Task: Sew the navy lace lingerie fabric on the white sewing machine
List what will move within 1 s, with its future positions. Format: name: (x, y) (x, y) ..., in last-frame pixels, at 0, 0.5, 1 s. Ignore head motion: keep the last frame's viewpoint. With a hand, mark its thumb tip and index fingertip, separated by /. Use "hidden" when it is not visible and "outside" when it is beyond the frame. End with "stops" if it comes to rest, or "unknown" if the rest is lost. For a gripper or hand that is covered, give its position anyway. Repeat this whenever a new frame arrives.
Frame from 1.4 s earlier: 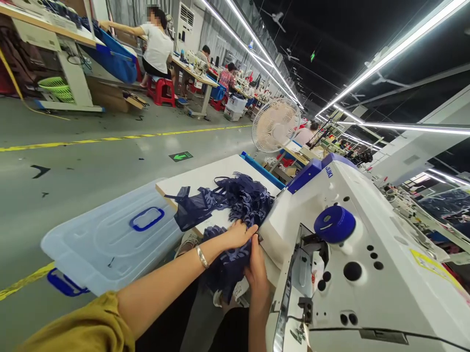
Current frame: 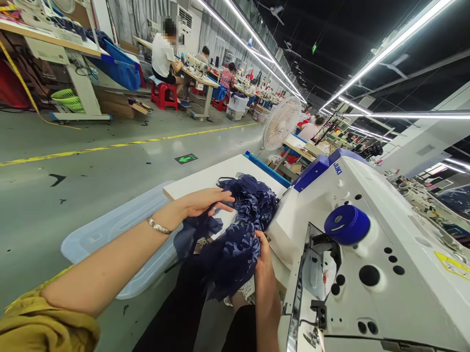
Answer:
bundle of navy lace lingerie: (229, 254) (234, 261) (234, 267)
left hand: (232, 194)/(232, 198) (248, 235)/(250, 226) (250, 235)/(251, 237)
right hand: (254, 231)/(245, 234) (254, 247)/(249, 236) (253, 261)/(250, 242)

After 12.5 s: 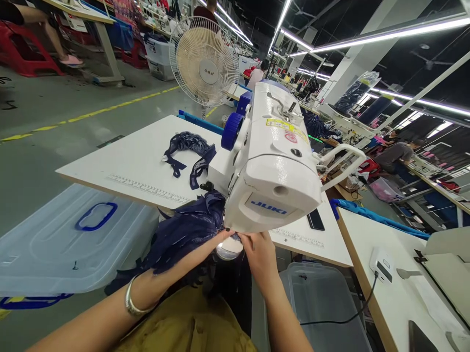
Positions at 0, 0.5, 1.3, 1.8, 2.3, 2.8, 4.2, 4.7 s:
bundle of navy lace lingerie: (187, 240) (193, 238) (198, 244) stops
right hand: (243, 234)/(240, 229) (240, 231)/(240, 224) (251, 235)/(251, 231) (249, 236)/(249, 232) (248, 236)/(246, 227) (248, 236)/(246, 225) (250, 236)/(248, 225) (250, 235)/(249, 219)

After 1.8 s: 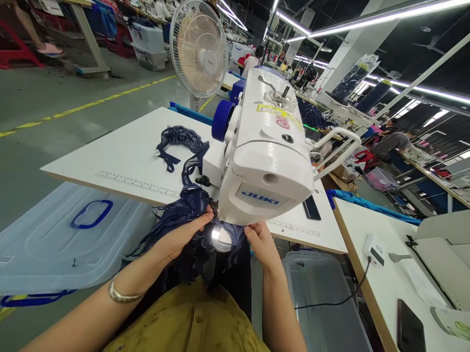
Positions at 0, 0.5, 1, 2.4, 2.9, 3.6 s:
bundle of navy lace lingerie: (191, 238) (191, 237) (190, 240) (193, 240) (193, 240) (180, 250)
left hand: (215, 214)/(206, 226) (212, 213)/(202, 230) (220, 216)/(224, 219) (222, 213)/(226, 218) (220, 214)/(225, 215) (196, 223)/(202, 225)
right hand: (245, 228)/(245, 224) (244, 228)/(242, 219) (244, 228)/(242, 217) (246, 228)/(244, 217) (246, 227)/(245, 211) (244, 228)/(243, 221)

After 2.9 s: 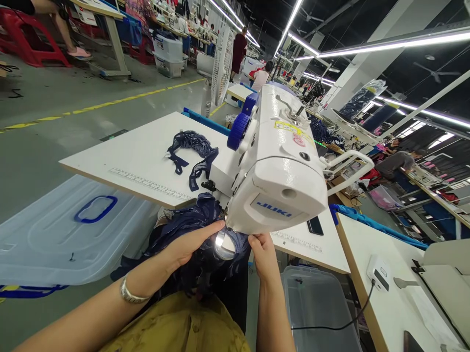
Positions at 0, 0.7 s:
bundle of navy lace lingerie: (197, 244) (184, 254)
left hand: (226, 220)/(229, 222) (202, 228)/(207, 230)
right hand: (249, 235)/(249, 220) (248, 236)/(246, 229)

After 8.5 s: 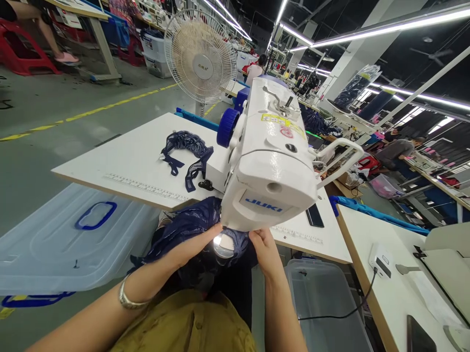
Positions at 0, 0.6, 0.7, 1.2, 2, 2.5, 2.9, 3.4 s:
bundle of navy lace lingerie: (198, 237) (196, 238) (196, 238) (197, 240) (189, 251) (181, 269) (178, 274) (176, 276)
left hand: (223, 226)/(227, 215) (224, 223)/(226, 223) (223, 223)/(225, 226) (227, 220)/(229, 225) (215, 228)/(215, 235) (186, 239)/(191, 247) (191, 252)/(192, 255) (204, 288)/(212, 293)
right hand: (249, 230)/(247, 224) (250, 231)/(250, 228) (250, 231)/(249, 227) (249, 230)/(248, 218) (248, 231)/(248, 217) (244, 230)/(244, 219) (244, 232)/(245, 222) (246, 269)/(238, 265)

